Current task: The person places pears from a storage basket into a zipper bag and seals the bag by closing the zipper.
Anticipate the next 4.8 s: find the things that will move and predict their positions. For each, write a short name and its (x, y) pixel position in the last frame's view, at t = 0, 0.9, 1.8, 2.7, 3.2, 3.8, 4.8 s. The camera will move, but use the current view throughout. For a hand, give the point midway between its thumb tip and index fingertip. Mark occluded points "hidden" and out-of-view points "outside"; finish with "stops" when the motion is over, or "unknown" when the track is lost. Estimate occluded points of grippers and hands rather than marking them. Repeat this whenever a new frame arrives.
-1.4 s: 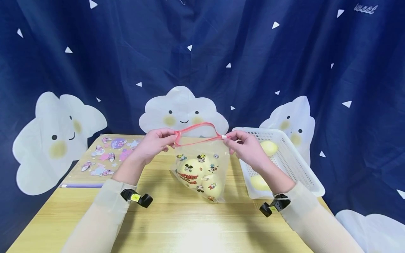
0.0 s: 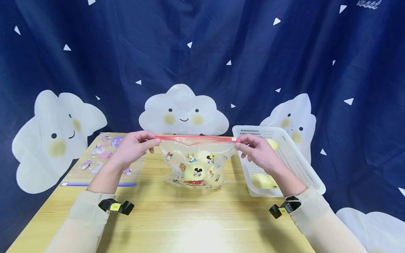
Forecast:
left hand: (157, 142) (187, 134) (232, 142) (213, 141) (192, 138) (168, 135) (160, 140)

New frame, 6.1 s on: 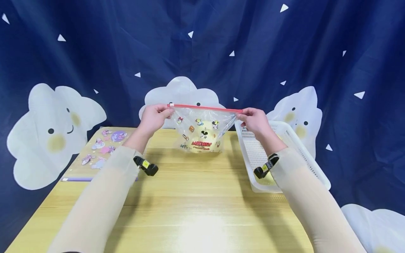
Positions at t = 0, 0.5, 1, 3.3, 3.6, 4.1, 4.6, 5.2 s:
red-zipper Mickey bag with pears: (202, 129) (204, 129) (203, 128) (195, 112) stops
purple-zipper cartoon bag: (101, 153) (101, 153) (101, 153) hidden (119, 164) (158, 177) (187, 168) (192, 154)
right hand: (237, 115) (234, 117) (234, 116) (222, 155) (222, 155) (218, 154) (202, 156) (217, 150)

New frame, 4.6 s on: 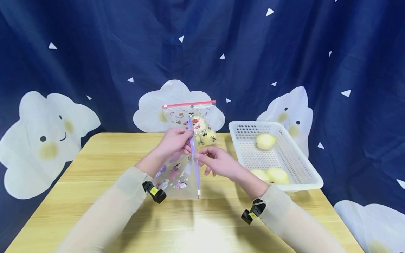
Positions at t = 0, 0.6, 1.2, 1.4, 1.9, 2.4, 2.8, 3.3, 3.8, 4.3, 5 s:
purple-zipper cartoon bag: (178, 169) (184, 156) (192, 151) (189, 154) (190, 154) (188, 152) (187, 152) (186, 151) stops
yellow pear: (265, 141) (265, 141) (265, 141) (265, 141) (265, 141) (265, 141) (265, 141) (261, 143) (261, 146) (260, 132) (240, 111)
left hand: (192, 138) (186, 134) (181, 129) (185, 129) (185, 127) (184, 124) (183, 122) stops
right hand: (196, 157) (210, 152) (230, 139) (224, 142) (228, 132) (257, 123) (265, 130) (266, 141) (265, 145) (265, 130) (250, 109)

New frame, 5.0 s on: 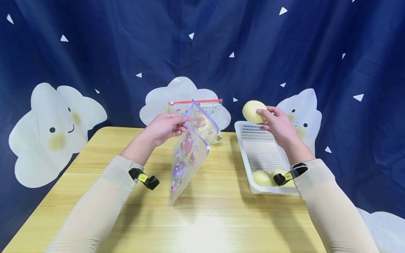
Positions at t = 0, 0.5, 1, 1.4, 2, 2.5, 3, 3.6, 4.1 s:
purple-zipper cartoon bag: (190, 150) (189, 149) (189, 150) (184, 151) (195, 140) stops
yellow pear: (254, 112) (234, 106) (218, 116) (212, 127) (184, 167) stops
left hand: (187, 119) (189, 118) (192, 118) (193, 117) (190, 109) stops
right hand: (259, 109) (239, 103) (220, 110) (212, 119) (226, 113) (251, 123) (268, 151) (276, 173) (279, 181)

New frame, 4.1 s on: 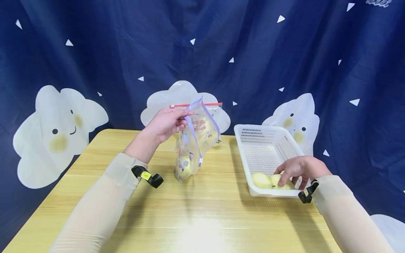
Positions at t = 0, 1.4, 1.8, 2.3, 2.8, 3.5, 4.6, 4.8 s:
yellow pear: (282, 182) (268, 139) (259, 121) (233, 112) (214, 112) (197, 159) stops
right hand: (278, 184) (268, 135) (261, 117) (234, 108) (217, 107) (235, 111) (258, 162) (259, 170)

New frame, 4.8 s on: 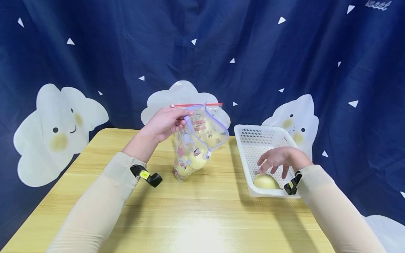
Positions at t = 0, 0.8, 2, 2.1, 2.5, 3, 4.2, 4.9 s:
yellow pear: (266, 183) (266, 182) (253, 130) (251, 129) (243, 118) (228, 115) (185, 150) (186, 150)
left hand: (189, 113) (188, 112) (188, 113) (187, 113) (188, 113) (187, 113) (179, 110) (179, 110)
right hand: (258, 170) (260, 181) (256, 128) (254, 127) (247, 118) (233, 115) (227, 118) (230, 130)

